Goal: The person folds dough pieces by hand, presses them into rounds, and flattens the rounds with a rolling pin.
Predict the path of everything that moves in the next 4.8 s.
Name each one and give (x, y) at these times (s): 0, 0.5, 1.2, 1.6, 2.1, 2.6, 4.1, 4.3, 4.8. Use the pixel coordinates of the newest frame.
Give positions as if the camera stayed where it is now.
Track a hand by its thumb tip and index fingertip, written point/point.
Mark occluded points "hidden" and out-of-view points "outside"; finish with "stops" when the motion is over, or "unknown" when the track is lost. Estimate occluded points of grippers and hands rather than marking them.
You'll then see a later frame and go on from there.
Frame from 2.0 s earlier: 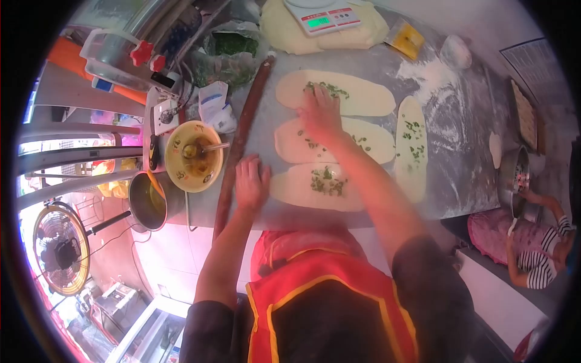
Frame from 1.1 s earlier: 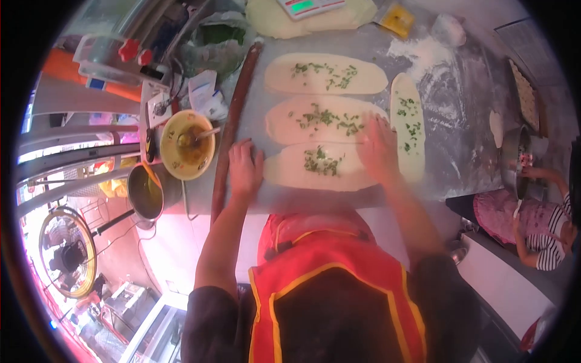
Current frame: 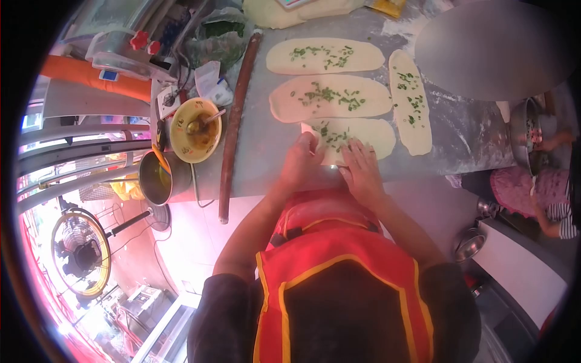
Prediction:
scallion dough piece: (345, 142) (346, 142) (345, 141) (347, 141) (358, 141) (364, 140) (372, 135) (372, 141) (366, 144)
left hand: (322, 146)/(314, 144) (306, 154)/(308, 138) (309, 143)/(301, 144) (310, 140)/(304, 140) (336, 147)/(336, 135) (346, 150)/(348, 136) (371, 151)/(376, 146) (370, 136)/(375, 130) (377, 122)/(379, 118)
right hand: (343, 170)/(345, 147) (312, 172)/(316, 140) (340, 131)/(324, 132) (338, 137)/(327, 133) (356, 142)/(357, 130) (370, 129)/(361, 127) (365, 167)/(368, 152) (389, 157)/(394, 147) (387, 151)/(390, 150)

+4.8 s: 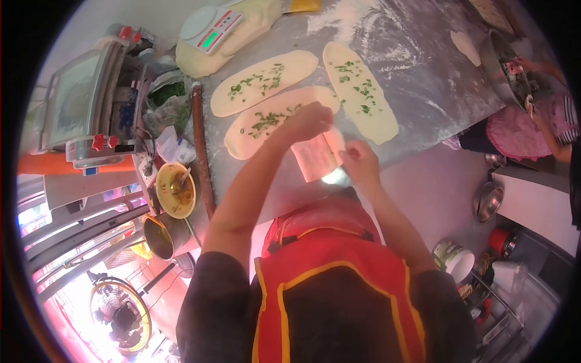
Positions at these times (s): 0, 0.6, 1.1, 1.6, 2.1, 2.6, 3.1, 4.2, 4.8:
scallion dough piece: (320, 154) (306, 149) (302, 168) (295, 175) stops
scallion dough piece: (272, 121) (272, 121) (272, 121) (279, 119) (284, 112) (282, 114) (294, 108) (305, 104) (294, 103)
left hand: (324, 128)/(326, 123) (288, 164)/(287, 161) (297, 172)/(296, 175) (232, 142)/(227, 146) (265, 117)/(261, 113) (249, 127)/(242, 118) (276, 112)/(272, 115) (307, 113)/(307, 100) (299, 127)/(299, 115)
right hand: (343, 153)/(347, 151) (301, 172)/(301, 144) (312, 166)/(314, 153) (303, 151)/(303, 135) (279, 148)/(270, 127) (271, 134)/(265, 115) (276, 109)/(278, 102) (322, 91)/(325, 88) (294, 118)/(292, 93)

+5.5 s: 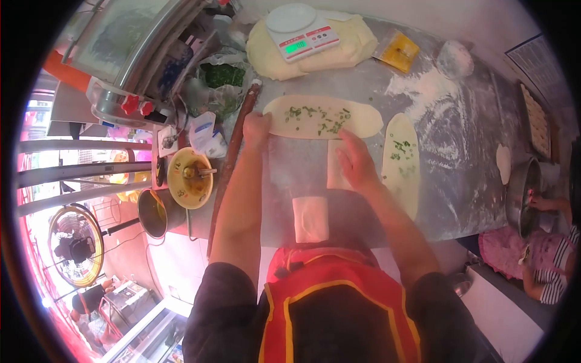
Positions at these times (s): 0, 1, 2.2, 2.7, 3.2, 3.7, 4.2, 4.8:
scallion dough piece: (322, 118) (335, 116) (346, 119) (337, 116) stops
left hand: (269, 116)/(265, 118) (304, 116)/(293, 116) (344, 125)/(349, 115) (330, 127)/(331, 116) (285, 96)/(282, 94) (383, 143)/(382, 141) (389, 145)/(390, 143) (367, 150)/(368, 146)
right hand: (341, 151)/(343, 132) (313, 117)/(313, 110) (371, 119)/(375, 113) (358, 103)/(359, 96) (392, 111)/(393, 109) (416, 136)/(418, 134) (427, 143)/(427, 141) (409, 122)/(410, 116)

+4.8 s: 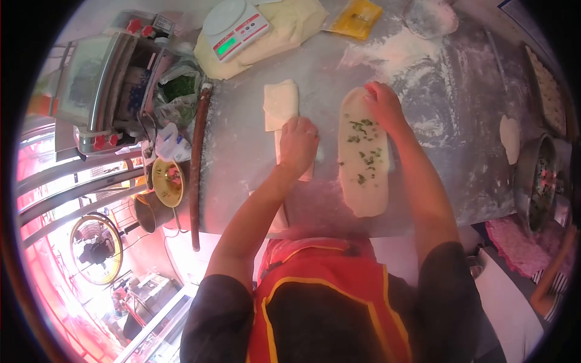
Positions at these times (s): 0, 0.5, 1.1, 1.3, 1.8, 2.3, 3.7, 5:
scallion dough piece: (363, 152) (371, 153) (376, 176) (374, 181) (368, 204) (376, 226) (363, 244) (412, 172)
left hand: (315, 137)/(315, 132) (352, 140)/(354, 138) (351, 132)/(348, 122) (350, 133)/(348, 124) (346, 187)/(351, 175) (358, 184)/(360, 170) (361, 204)/(363, 193) (362, 174)/(354, 165)
right hand: (367, 97)/(368, 89) (364, 98)/(366, 93) (379, 133)/(378, 118) (379, 136)/(377, 124) (386, 188)/(383, 178) (382, 185)/(381, 174) (386, 206)/(389, 194) (365, 142)/(361, 119)

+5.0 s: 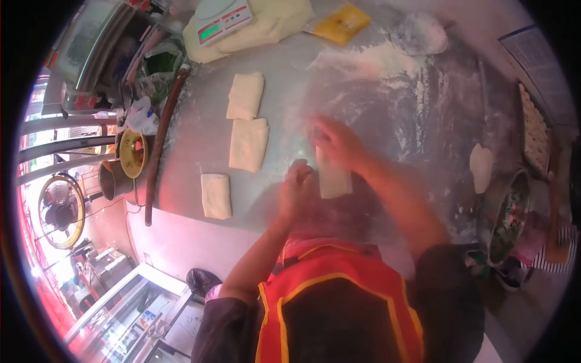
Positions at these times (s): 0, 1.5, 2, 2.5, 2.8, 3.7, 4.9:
scallion dough piece: (333, 169) (318, 161) (320, 156) (317, 159) (321, 161) (337, 160) (329, 144)
left hand: (309, 174)/(304, 164) (319, 152)/(320, 127) (304, 132)/(299, 123) (314, 169)/(318, 150) (306, 170)/(307, 157) (329, 142)/(325, 136) (328, 173)/(332, 150)
right hand: (317, 142)/(317, 120) (314, 155)/(326, 130) (331, 131)/(340, 120) (326, 172)/(325, 152) (329, 155)/(330, 142) (338, 140)/(343, 135) (373, 158)/(358, 155)

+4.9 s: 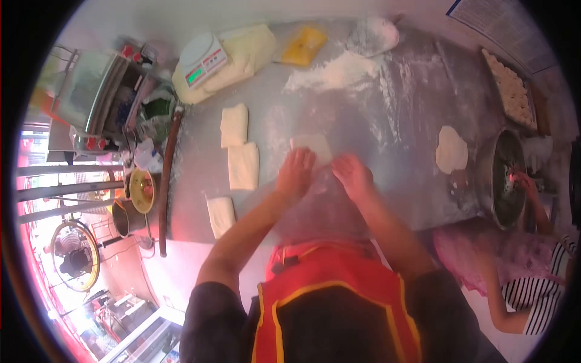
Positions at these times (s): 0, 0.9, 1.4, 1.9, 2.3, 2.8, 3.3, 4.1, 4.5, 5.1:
scallion dough piece: (243, 166) (243, 166) (243, 166) (243, 166) (243, 166) (245, 165) (245, 170) (294, 139) (295, 157) (300, 157)
scallion dough piece: (311, 152) (311, 146) (297, 153) (300, 153) (307, 168) (314, 162) (394, 126) stops
left hand: (315, 175)/(313, 155) (321, 149)/(311, 125) (289, 149)/(279, 139) (284, 155)/(278, 146) (294, 169)/(294, 165) (248, 163)/(238, 152) (245, 167)/(235, 163) (286, 146)/(276, 138) (297, 156)/(290, 136) (290, 162)/(277, 145)
right hand: (352, 155)/(339, 156) (320, 122)/(322, 119) (302, 133)/(302, 119) (300, 144)/(301, 124) (302, 168)/(306, 148) (306, 178)/(306, 157) (318, 96)/(334, 81) (302, 145)/(309, 135) (288, 155)/(291, 134) (304, 159)/(312, 141)

